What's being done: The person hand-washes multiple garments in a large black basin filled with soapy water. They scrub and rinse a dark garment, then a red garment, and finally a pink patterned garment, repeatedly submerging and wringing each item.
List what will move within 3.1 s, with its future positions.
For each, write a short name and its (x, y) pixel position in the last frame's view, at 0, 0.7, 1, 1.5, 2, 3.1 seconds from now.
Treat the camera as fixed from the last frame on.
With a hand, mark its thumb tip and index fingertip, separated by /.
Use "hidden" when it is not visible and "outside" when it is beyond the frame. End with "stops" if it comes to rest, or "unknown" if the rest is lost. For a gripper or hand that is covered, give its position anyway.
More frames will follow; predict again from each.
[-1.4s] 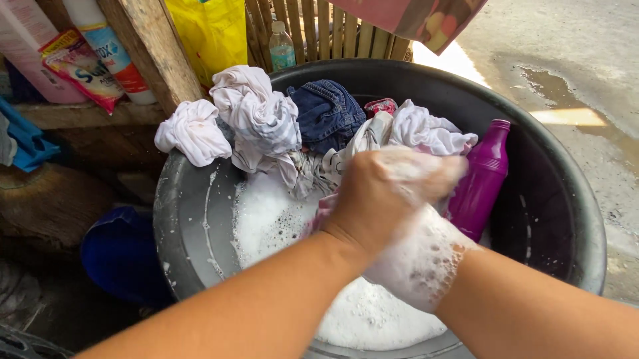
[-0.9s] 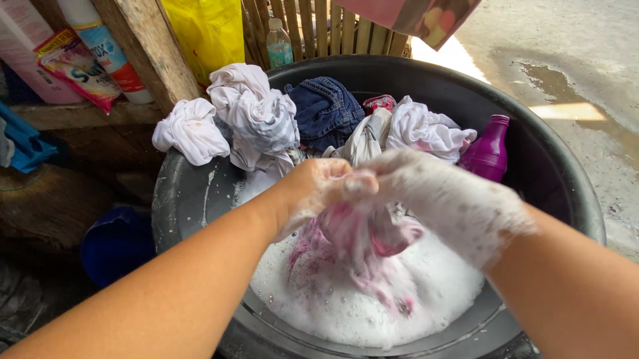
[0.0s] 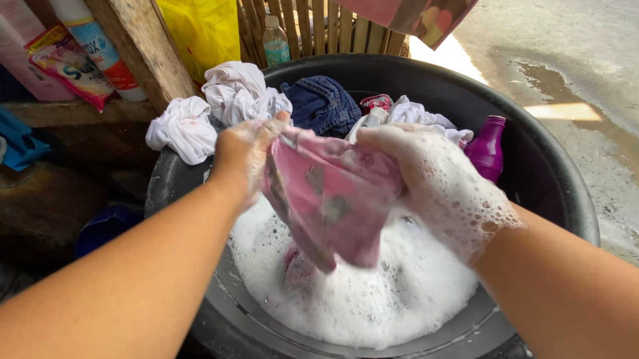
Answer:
pink patterned garment: (329, 197) (339, 267) (336, 241) (352, 216) (354, 205) outside
left hand: (284, 128)/(290, 138) (318, 293)/(312, 280) (346, 236)/(352, 237) (341, 193)/(363, 190) (348, 185)/(347, 171) outside
right hand: (377, 144)/(365, 141) (389, 306)/(391, 304) (352, 212)/(348, 202) (360, 223)/(352, 196) (338, 207)/(362, 210) outside

